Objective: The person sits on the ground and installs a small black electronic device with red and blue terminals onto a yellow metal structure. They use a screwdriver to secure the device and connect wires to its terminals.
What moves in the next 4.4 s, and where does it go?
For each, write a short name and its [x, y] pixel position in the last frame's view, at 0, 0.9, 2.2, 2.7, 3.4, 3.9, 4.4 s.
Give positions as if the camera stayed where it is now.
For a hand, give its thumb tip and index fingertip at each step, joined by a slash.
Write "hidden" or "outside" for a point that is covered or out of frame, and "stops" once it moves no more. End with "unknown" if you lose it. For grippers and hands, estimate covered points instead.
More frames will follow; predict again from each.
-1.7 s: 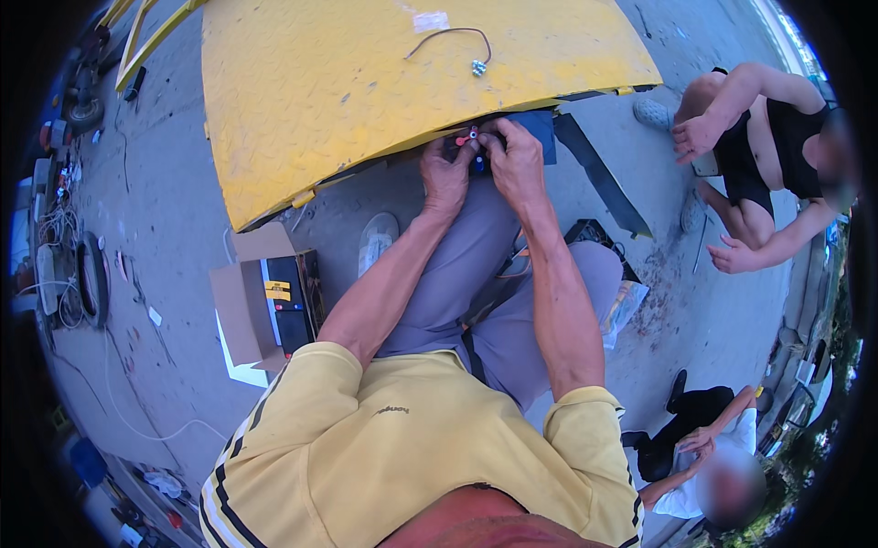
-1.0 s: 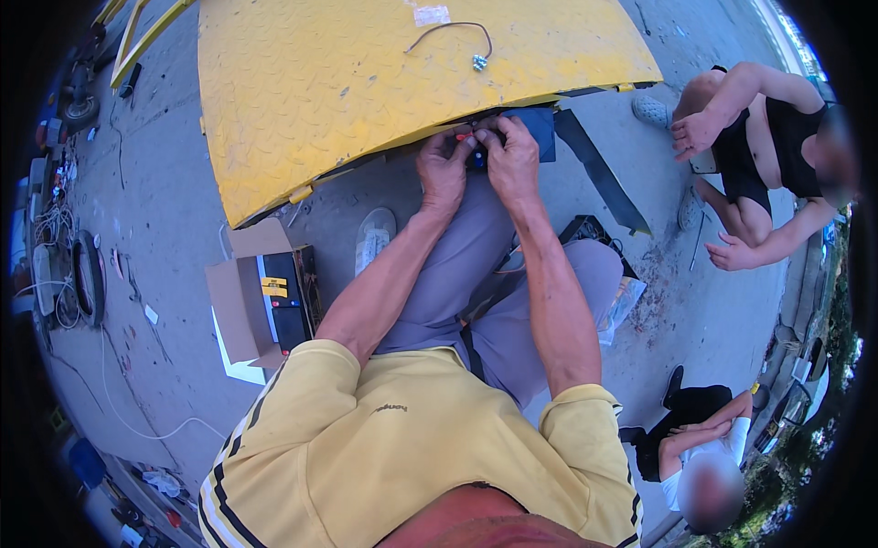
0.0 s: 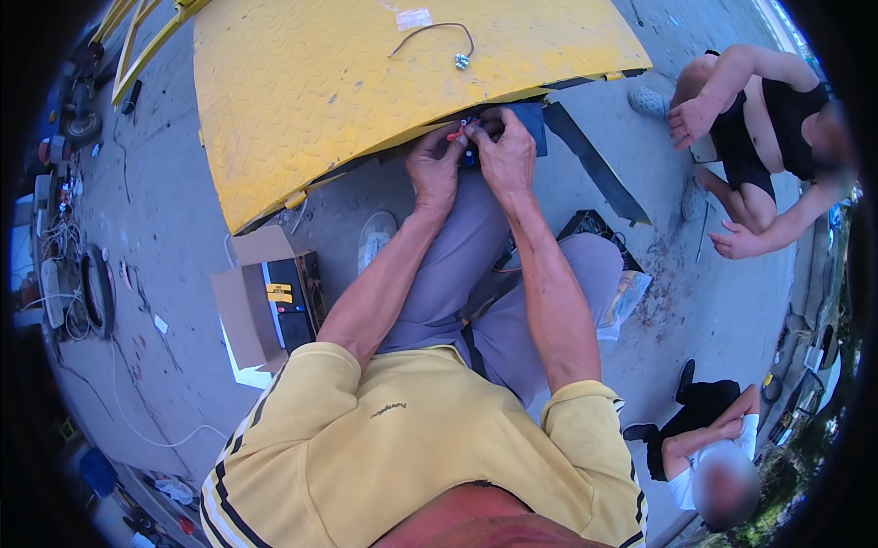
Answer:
black-handled screwdriver: hidden hidden [536, 242] [536, 242] [532, 245] [565, 163] [503, 114]
red wire with ring terminal: [460, 130] [454, 125] [465, 111] [465, 112] [465, 114] [465, 118] [472, 119]
left hand: [463, 138]/[457, 125] [459, 130]/[452, 113] [450, 118]/[445, 111] [454, 118]/[447, 105] [451, 120]/[445, 108] [457, 122]/[448, 109] [463, 122]/[454, 111]
right hand: [472, 127]/[484, 122] [468, 120]/[481, 120] [628, 152]/[629, 147] [504, 235]/[514, 232] [501, 249]/[513, 245] [553, 178]/[565, 170] [504, 123]/[519, 113]

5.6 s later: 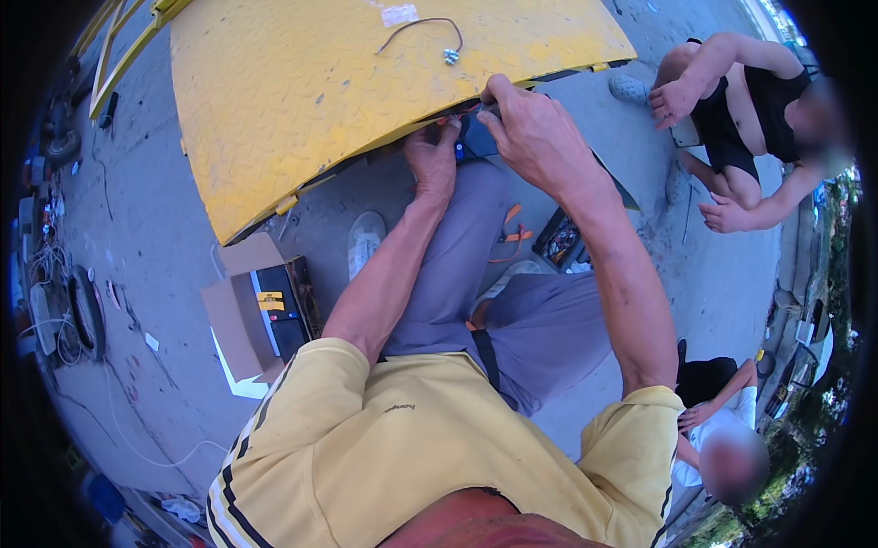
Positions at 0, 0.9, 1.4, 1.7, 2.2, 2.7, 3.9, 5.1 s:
black-handled screwdriver: [484, 108] [460, 114] [455, 117] [451, 117] [452, 116] [455, 116] [455, 111] [567, 141]
left hand: [456, 121]/[446, 112] [466, 119]/[452, 113] [469, 120]/[451, 113] [468, 121]/[450, 113] [472, 118]/[452, 110] [473, 118]/[452, 108] [474, 118]/[451, 108] [464, 126]/[440, 106]
right hand: [485, 114]/[501, 101] [480, 126]/[484, 104] [473, 125]/[478, 103] [470, 124]/[479, 101] [481, 119]/[492, 99] [485, 124]/[491, 100] [479, 123]/[493, 103] [520, 131]/[533, 131]

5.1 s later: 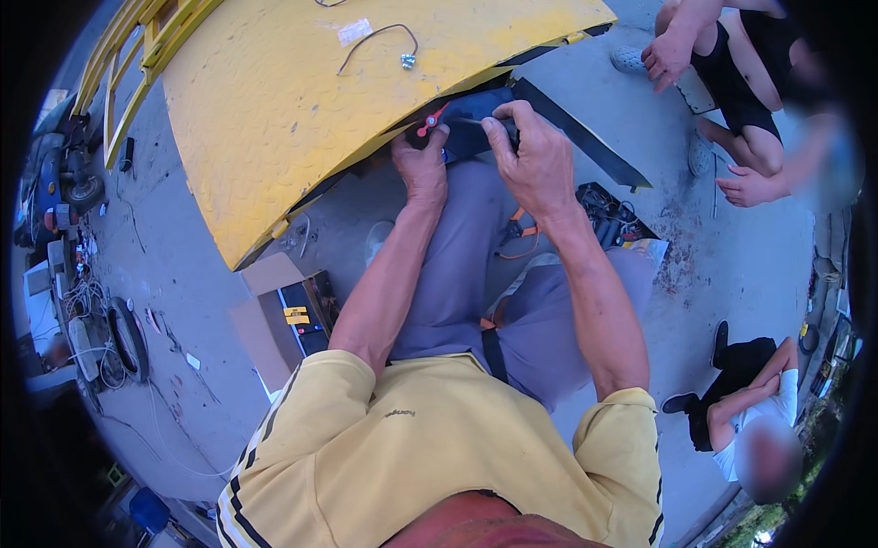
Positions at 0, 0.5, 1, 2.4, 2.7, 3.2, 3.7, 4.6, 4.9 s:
black-handled screwdriver: [494, 125] [487, 116] [484, 114] [471, 122] [456, 123] [459, 121] [453, 123] [438, 119] [446, 116]
red wire with ring terminal: [438, 114] [433, 114] [429, 120] [435, 115] [436, 117] [445, 118] [451, 116] [450, 118] [462, 114]
left hand: [447, 126]/[421, 110] [440, 124]/[415, 109] [442, 112]/[418, 107] [444, 121]/[427, 119] [447, 120]/[429, 116] [455, 121]/[437, 118] [459, 121]/[442, 119] [463, 124]/[438, 115] [470, 119]/[441, 109]
right hand: [488, 121]/[504, 119] [479, 113]/[496, 108] [475, 113]/[492, 107] [463, 122]/[477, 116] [454, 131]/[465, 118] [455, 123]/[474, 115] [454, 127]/[473, 118] [468, 134]/[472, 130] [472, 130]/[476, 127]

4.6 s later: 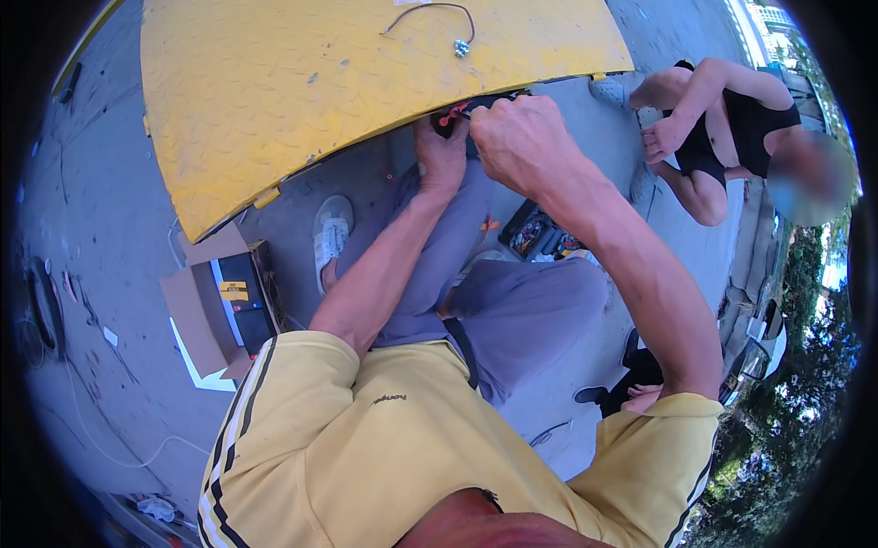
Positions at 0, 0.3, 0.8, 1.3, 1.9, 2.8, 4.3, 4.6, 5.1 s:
black battery with red and blue terminals: [471, 126] [476, 116] [479, 120] [482, 123] [486, 126] [471, 122] [459, 104] [447, 98] [455, 105]
black-handled screwdriver: [471, 115] [478, 113] [478, 116] [503, 130] [524, 142] [485, 121] [547, 211] [492, 212] [492, 212]
metal T-handle wrench: hidden hidden hidden hidden hidden hidden [547, 361] [547, 361] [491, 356]
red wire with ring terminal: [457, 110] [468, 109] [466, 110] [447, 117] [460, 103] [448, 97] [433, 81] stops
left hand: [468, 119]/[445, 103] [474, 116]/[448, 97] [476, 116]/[450, 94] [476, 115]/[453, 98] [439, 120]/[433, 98] [448, 106]/[430, 75] [436, 87]/[417, 79] [434, 83]/[407, 75] [431, 86]/[418, 73]
right hand: [497, 140]/[501, 137] [500, 136]/[502, 134] [503, 134]/[506, 132] [490, 120]/[493, 117] [524, 149]/[523, 151] [503, 140]/[505, 144] [560, 234]/[563, 229] [515, 253]/[520, 244] [453, 355]/[456, 363]

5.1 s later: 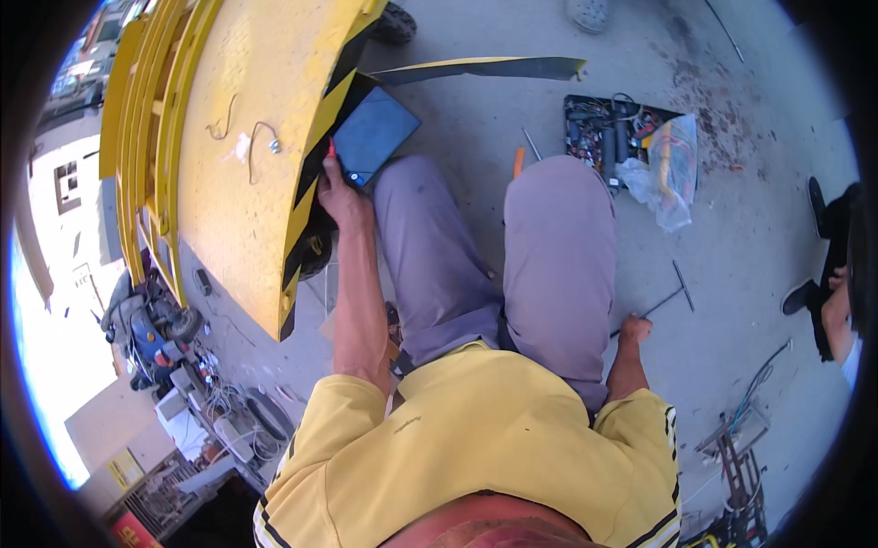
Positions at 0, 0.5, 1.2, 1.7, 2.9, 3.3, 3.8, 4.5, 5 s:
black battery with red and blue terminals: [373, 134] [373, 138] [359, 148] [362, 147] [366, 144] [363, 145] [368, 145] [370, 142] [363, 141]
metal T-handle wrench: [661, 303] [708, 286] [304, 236] [307, 229] [316, 219] [314, 224] [313, 222] [334, 202] [453, 171]
left hand: [329, 155]/[330, 147] [340, 157]/[341, 147] [349, 149]/[340, 141] [355, 149]/[344, 141] [356, 157]/[348, 148] [355, 153]/[349, 144] [357, 153]/[347, 145] [400, 162]/[350, 148] [394, 161]/[340, 138]
right hand: [631, 315]/[639, 323] [687, 311]/[687, 302] [448, 218]/[446, 196] [439, 216]/[437, 196] [443, 216]/[438, 195] [440, 217]/[435, 196] [437, 218]/[432, 197] [447, 204]/[446, 190] [506, 208]/[502, 199]

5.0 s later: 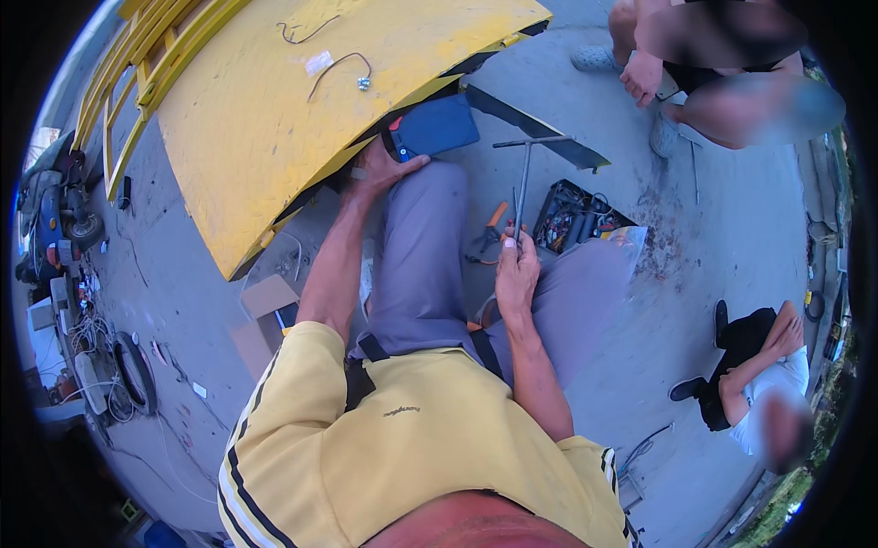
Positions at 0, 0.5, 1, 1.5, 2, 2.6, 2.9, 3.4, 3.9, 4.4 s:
metal T-handle wrench: [523, 192] [475, 202] [480, 197] [487, 190] stops
left hand: [425, 160]/[386, 114] [412, 156]/[371, 126] [414, 155]/[382, 129] [420, 128]/[395, 118] [420, 136]/[395, 121] [367, 148]/[362, 136] [359, 163]/[361, 156] [359, 176]/[362, 168] [354, 182]/[362, 176] [343, 176]/[346, 165]
right hand: [509, 239]/[503, 232] [458, 219]/[473, 216] [439, 145]/[469, 124] [440, 116]/[469, 103] [428, 118]/[464, 103] [451, 129]/[479, 121] [487, 114]/[511, 98] [505, 135]/[519, 108] [500, 113]/[508, 90] [509, 116]/[518, 91]

